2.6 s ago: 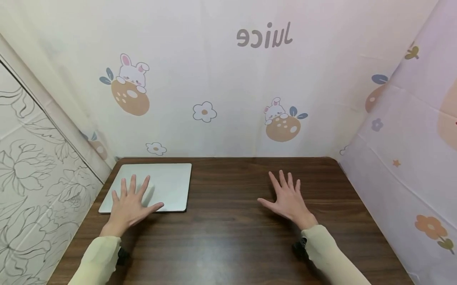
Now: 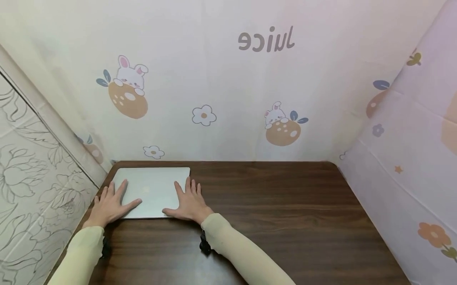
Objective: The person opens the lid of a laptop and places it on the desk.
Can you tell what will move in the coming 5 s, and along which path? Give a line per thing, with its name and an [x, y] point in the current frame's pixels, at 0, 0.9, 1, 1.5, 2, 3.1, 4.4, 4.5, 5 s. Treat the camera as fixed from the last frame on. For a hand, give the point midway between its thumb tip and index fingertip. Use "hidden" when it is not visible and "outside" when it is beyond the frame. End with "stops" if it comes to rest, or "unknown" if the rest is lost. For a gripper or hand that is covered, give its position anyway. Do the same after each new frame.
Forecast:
silver laptop: [147, 191] [148, 191] [147, 191] [148, 192] [150, 193] [156, 195] [164, 198] [164, 198] [168, 198]
left hand: [136, 191] [138, 193] [136, 192] [137, 192] [140, 194] [146, 197] unknown

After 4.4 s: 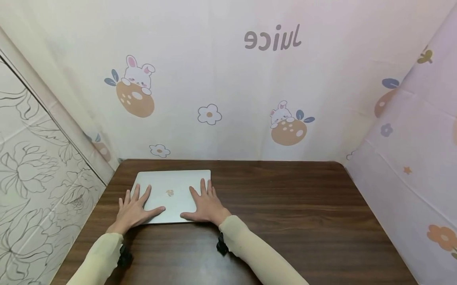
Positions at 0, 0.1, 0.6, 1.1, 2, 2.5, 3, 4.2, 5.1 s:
silver laptop: [170, 195] [170, 195] [174, 196] [177, 196] [183, 198] [186, 198] [190, 199] [200, 201] [199, 201]

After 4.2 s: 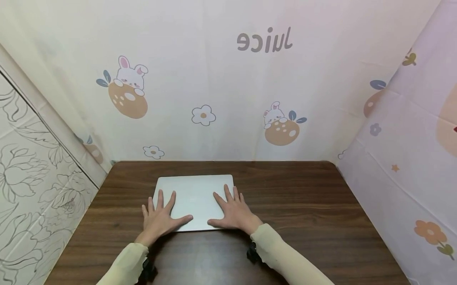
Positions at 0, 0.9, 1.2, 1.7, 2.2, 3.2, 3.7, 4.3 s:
silver laptop: [194, 202] [194, 202] [195, 202] [198, 202] [203, 202] [213, 202] hidden hidden

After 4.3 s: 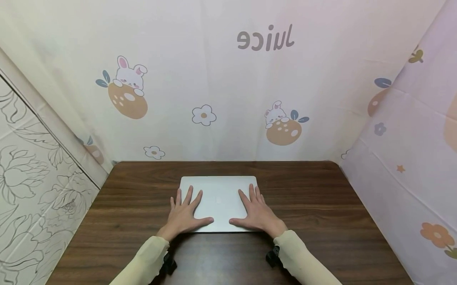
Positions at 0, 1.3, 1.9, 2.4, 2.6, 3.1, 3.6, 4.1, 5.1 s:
silver laptop: hidden [222, 203] [224, 203] [226, 203] [227, 203] [229, 203] hidden hidden [235, 203]

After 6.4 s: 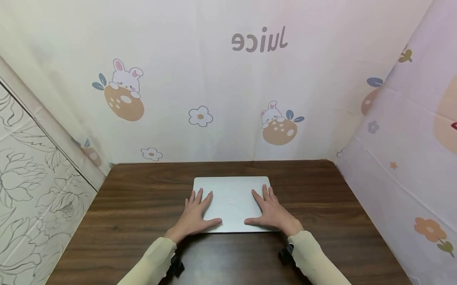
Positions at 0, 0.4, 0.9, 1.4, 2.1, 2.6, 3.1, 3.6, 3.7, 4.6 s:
left hand: [223, 208] [211, 210] [202, 214] stops

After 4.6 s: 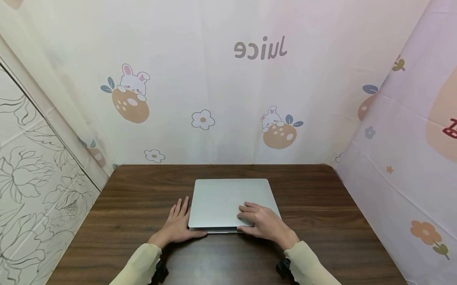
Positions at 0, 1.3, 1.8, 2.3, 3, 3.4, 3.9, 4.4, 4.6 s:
right hand: [244, 224] [246, 217] [246, 216] [246, 217] [246, 210] [245, 203] [245, 196] [245, 190] [245, 188]

